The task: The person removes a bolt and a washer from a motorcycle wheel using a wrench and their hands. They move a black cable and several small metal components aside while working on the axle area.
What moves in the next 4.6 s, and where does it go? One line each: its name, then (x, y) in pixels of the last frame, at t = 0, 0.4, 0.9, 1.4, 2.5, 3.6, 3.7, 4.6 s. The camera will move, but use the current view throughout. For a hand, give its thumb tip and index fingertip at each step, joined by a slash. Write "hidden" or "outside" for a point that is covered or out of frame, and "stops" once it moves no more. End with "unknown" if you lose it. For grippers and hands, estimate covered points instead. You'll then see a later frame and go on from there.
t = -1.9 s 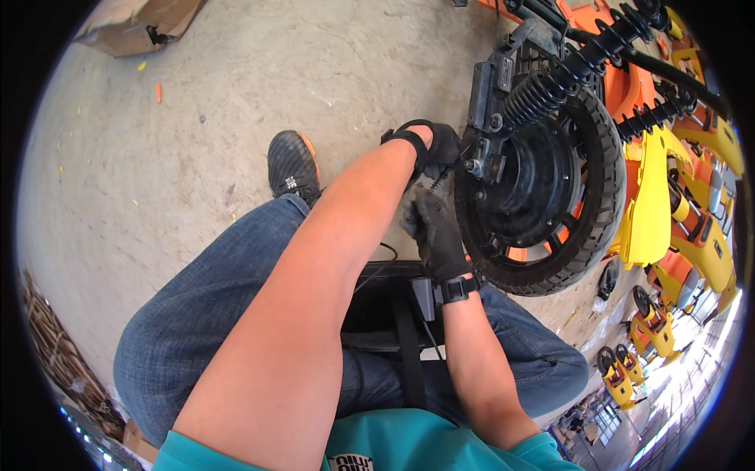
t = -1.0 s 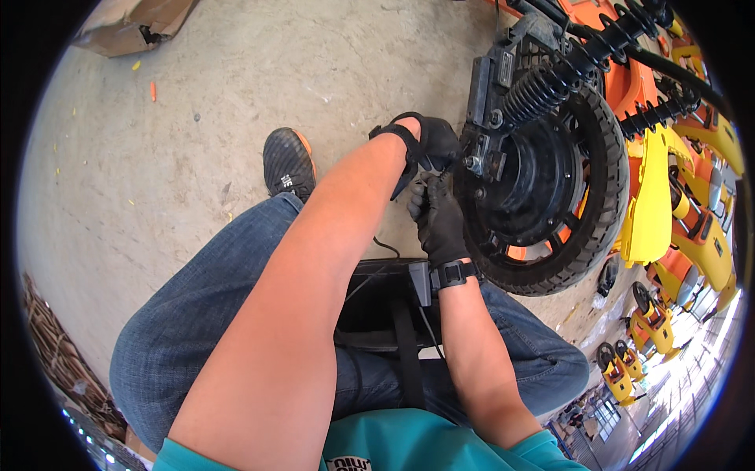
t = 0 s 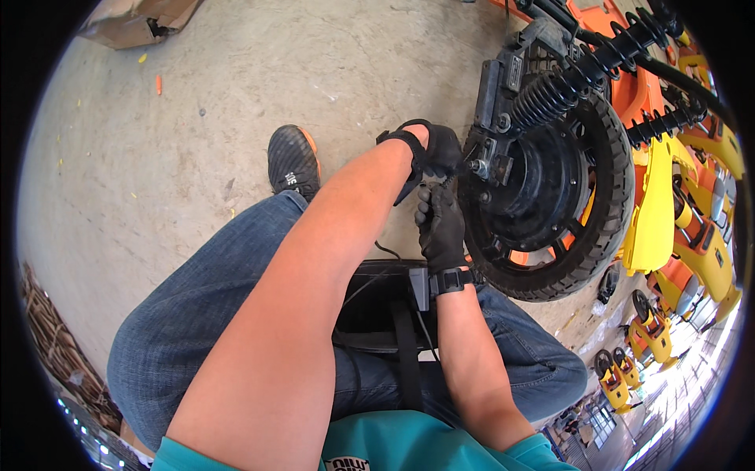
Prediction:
black brake cable with coil spring: (448, 178) (456, 170) (450, 179) (456, 161) (447, 168) (432, 157) (432, 153) (436, 169)
left hand: (457, 171)/(452, 174) (445, 187)/(438, 184) (455, 171)/(447, 171) (456, 167)/(449, 169) (418, 142)/(401, 138) unknown
right hand: (436, 189)/(430, 186) (439, 191)/(433, 189) (440, 193)/(432, 192) (437, 186)/(428, 182) (441, 184)/(429, 182) (424, 162)/(416, 162) (424, 158)/(415, 160) (429, 187)/(422, 184)

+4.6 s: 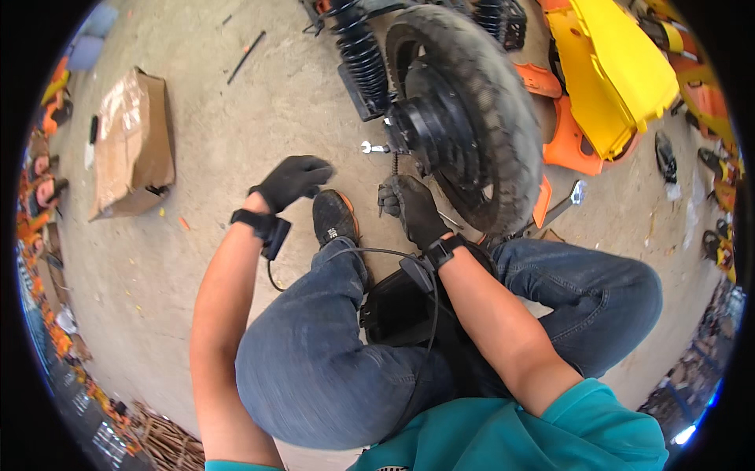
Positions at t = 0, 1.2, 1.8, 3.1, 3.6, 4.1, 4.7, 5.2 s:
black brake cable with coil spring: (394, 165) (413, 165) (415, 158) (416, 125) (413, 127) stops
small black bolt: hidden hidden hidden (407, 181) (407, 181) (407, 181) (410, 201) (404, 229)
left hand: (330, 169)/(332, 171) (419, 148)/(410, 158) (415, 145)/(420, 148) (404, 135)/(403, 135) (405, 141)/(403, 139) (402, 150)/(407, 144) (401, 145)/(402, 144) (404, 141)/(405, 143)
right hand: (398, 182)/(391, 184) (412, 180)/(404, 188) (410, 179)/(403, 187) (396, 257)/(404, 251) (437, 223)/(446, 206) (411, 196)/(415, 175) (411, 211)/(414, 204) (411, 211)/(417, 207)

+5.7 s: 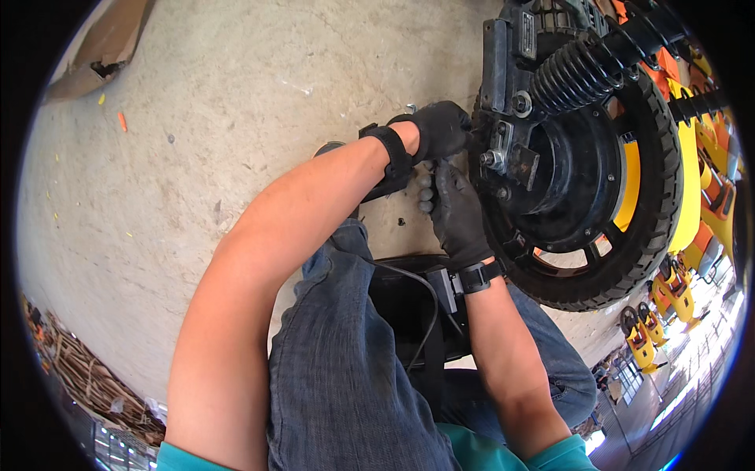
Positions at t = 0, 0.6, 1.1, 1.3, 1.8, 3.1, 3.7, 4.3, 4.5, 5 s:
black brake cable with coil spring: (471, 130) hidden hidden hidden hidden (470, 143) (471, 149) (472, 149) (470, 142) (471, 143)
left hand: (471, 140)/(459, 141) (474, 148)/(473, 143) (464, 157)/(462, 153) (457, 160)/(455, 155) (446, 165)/(446, 154) (451, 162)/(452, 146) (456, 150)/(454, 139) (458, 160)/(453, 152) (461, 152)/(452, 146) (449, 164)/(448, 160)
right hand: (442, 169)/(429, 169) (443, 172)/(437, 182) (442, 172)/(439, 165) (439, 167)/(436, 159) (436, 173)/(430, 164) (433, 172)/(426, 175) (428, 173)/(423, 179) (436, 172)/(430, 177) (428, 181)/(421, 178) (436, 173)/(431, 180)

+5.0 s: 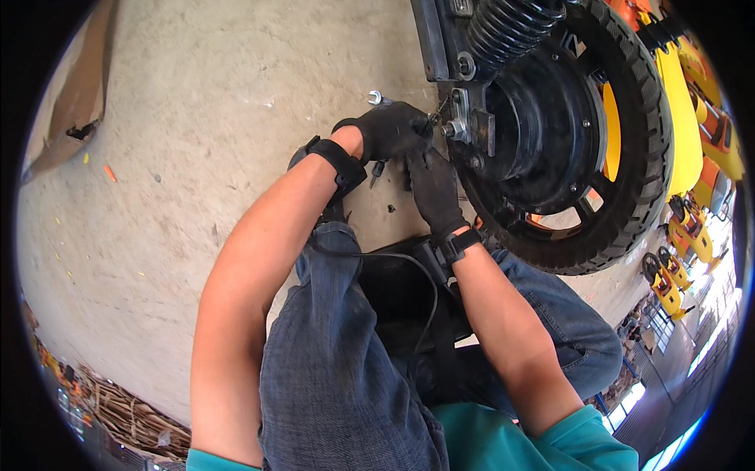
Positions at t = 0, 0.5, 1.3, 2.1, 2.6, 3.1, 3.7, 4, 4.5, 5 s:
left hand: (424, 143)/(423, 138) (417, 145)/(419, 140) (410, 135)/(412, 128) (355, 49)/(346, 43) (417, 175)/(407, 147) (399, 174)/(392, 146) (407, 190)/(395, 169) (412, 182)/(412, 161) (400, 179)/(390, 158) (343, 179)/(336, 175)
right hand: (413, 154)/(411, 162) (401, 185)/(403, 195) (415, 199)/(412, 208) (487, 301)/(480, 282) (605, 262)/(602, 251) (655, 317)/(655, 299) (551, 305)/(548, 304) (506, 287)/(505, 284) (498, 283)/(502, 275) (606, 284)/(603, 271)

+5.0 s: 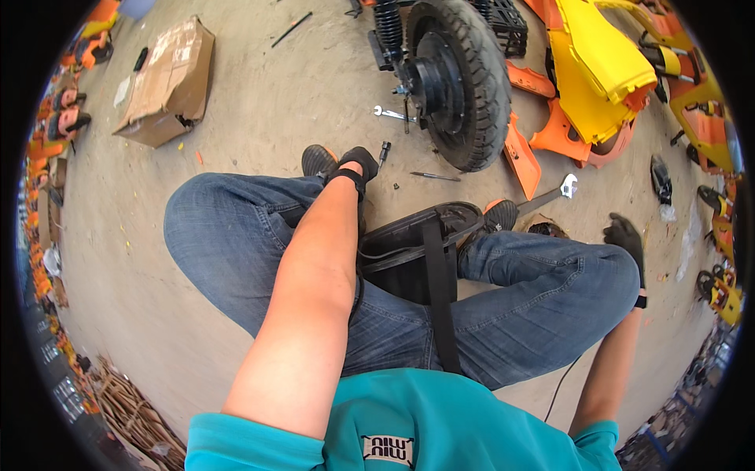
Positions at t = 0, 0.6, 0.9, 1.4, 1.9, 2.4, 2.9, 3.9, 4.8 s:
left hand: (358, 171)/(355, 171) (404, 164)/(406, 158) (419, 134)/(417, 119) (413, 130)/(417, 120) (398, 113)/(392, 107) (411, 116)/(409, 116) (406, 111)/(406, 115) (404, 125)/(408, 126) (407, 111)/(405, 116)
right hand: (612, 219)/(606, 212) (596, 111)/(585, 103) (515, 155)/(505, 148) (415, 154)/(420, 147) (434, 134)/(422, 140) (424, 144)/(418, 147) (405, 136)/(399, 134) (399, 136)/(395, 134) (399, 135)/(396, 140)

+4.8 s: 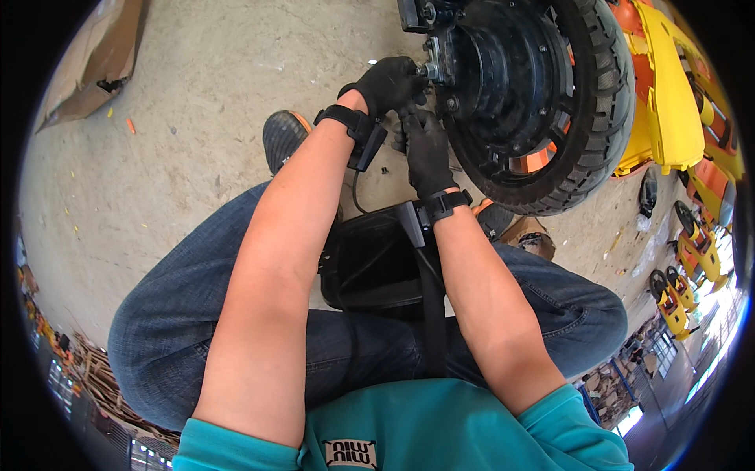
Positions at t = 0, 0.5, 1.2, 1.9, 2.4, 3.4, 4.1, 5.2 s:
black brake cable with coil spring: (419, 94) (430, 97) (429, 111) (441, 105) (439, 103) (442, 109) (439, 100) (443, 108)
left hand: (425, 80)/(419, 85) (423, 100)/(425, 91) (423, 85)/(423, 88) (423, 78)/(424, 79) (423, 90)/(430, 84) (414, 98)/(417, 88) (431, 94)/(440, 83) (407, 98)/(411, 82)
right hand: (408, 114)/(402, 117) (407, 112)/(401, 117) (406, 117)/(401, 114) (453, 114)/(441, 101) (452, 110)/(443, 98) (442, 109)/(431, 101) (448, 119)/(439, 110) (432, 111)/(427, 104)

